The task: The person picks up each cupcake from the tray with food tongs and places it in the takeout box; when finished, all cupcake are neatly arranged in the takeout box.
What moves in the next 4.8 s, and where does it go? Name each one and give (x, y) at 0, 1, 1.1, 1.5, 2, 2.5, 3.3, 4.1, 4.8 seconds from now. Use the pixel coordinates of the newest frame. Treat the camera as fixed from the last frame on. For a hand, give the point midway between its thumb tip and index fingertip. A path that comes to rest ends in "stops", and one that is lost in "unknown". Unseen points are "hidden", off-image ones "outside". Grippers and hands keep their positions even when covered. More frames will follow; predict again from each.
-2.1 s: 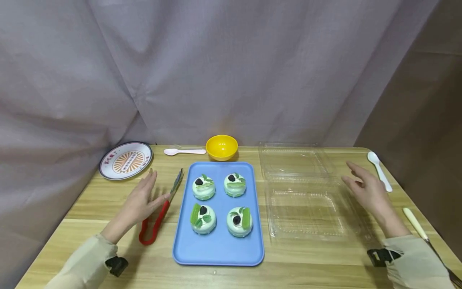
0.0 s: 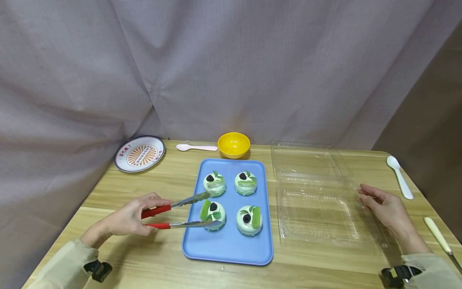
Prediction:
red-handled metal tongs: (173, 214) (176, 218) (176, 218) (175, 204) (245, 187) (308, 201) (317, 210) (316, 211) (242, 196)
green cupcake with fruit topping: (213, 215) (213, 216) (212, 216) (213, 197) (284, 188) (346, 215) (348, 223) stops
left hand: (173, 216) (176, 219) (176, 218) (174, 205) (244, 186) (305, 197) (316, 208) (315, 207) (244, 196)

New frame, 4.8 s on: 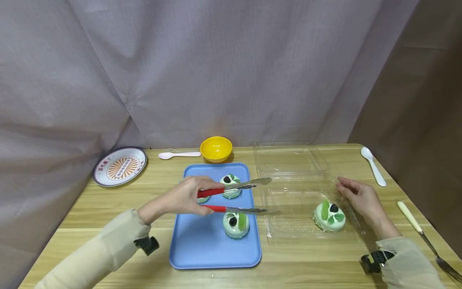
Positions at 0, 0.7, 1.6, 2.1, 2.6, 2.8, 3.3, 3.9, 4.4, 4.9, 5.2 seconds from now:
red-handled metal tongs: (225, 199) (193, 226) (193, 227) (211, 198) (264, 193) (267, 192) (271, 195) stops
green cupcake with fruit topping: (236, 224) (236, 224) (235, 222) (253, 191) (302, 188) (304, 189) (304, 195) stops
left hand: (228, 199) (194, 224) (195, 225) (213, 199) (264, 192) (268, 192) (272, 194) stops

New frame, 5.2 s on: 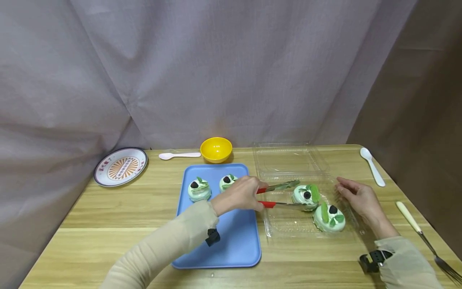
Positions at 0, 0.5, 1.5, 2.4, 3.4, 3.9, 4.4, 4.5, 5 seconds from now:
red-handled metal tongs: (271, 197) (250, 186) (165, 199) (166, 202) (225, 197) (258, 203) (263, 203) stops
green cupcake with fruit topping: (199, 190) (199, 190) (199, 190) (197, 189) (265, 194) (297, 210) (301, 212) (301, 213) (303, 215)
left hand: (272, 196) (250, 186) (167, 202) (167, 204) (226, 195) (259, 201) (264, 199) stops

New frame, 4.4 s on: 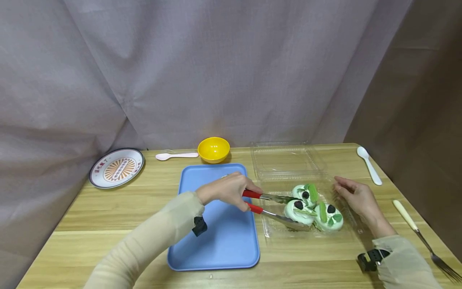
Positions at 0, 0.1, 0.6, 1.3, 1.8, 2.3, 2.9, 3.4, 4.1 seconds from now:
red-handled metal tongs: (261, 203) (263, 204) (265, 204) (264, 203) (265, 203) (265, 205) (263, 206) (262, 206) (197, 187)
green cupcake with fruit topping: (300, 213) (300, 213) (302, 216) (300, 218) (300, 220) stops
left hand: (263, 200) (264, 200) (266, 200) (266, 200) (266, 200) (266, 202) (265, 204) (262, 202) (200, 187)

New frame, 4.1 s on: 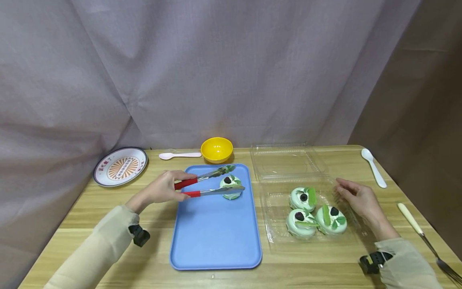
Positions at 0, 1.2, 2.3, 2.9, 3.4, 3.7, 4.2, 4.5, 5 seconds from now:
red-handled metal tongs: (199, 186) (196, 192) (244, 184) (243, 185) (247, 184) stops
green cupcake with fruit topping: (231, 187) (230, 187) (285, 192) (282, 196) (278, 198) stops
left hand: (202, 186) (198, 192) (246, 182) (246, 182) (249, 181) (250, 182) (251, 183) stops

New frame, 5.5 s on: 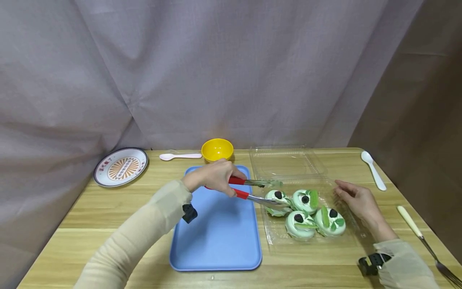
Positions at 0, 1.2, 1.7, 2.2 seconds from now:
red-handled metal tongs: (247, 189) (249, 192) (239, 185) (162, 192)
left hand: (249, 186) (252, 190) (239, 185) (169, 191)

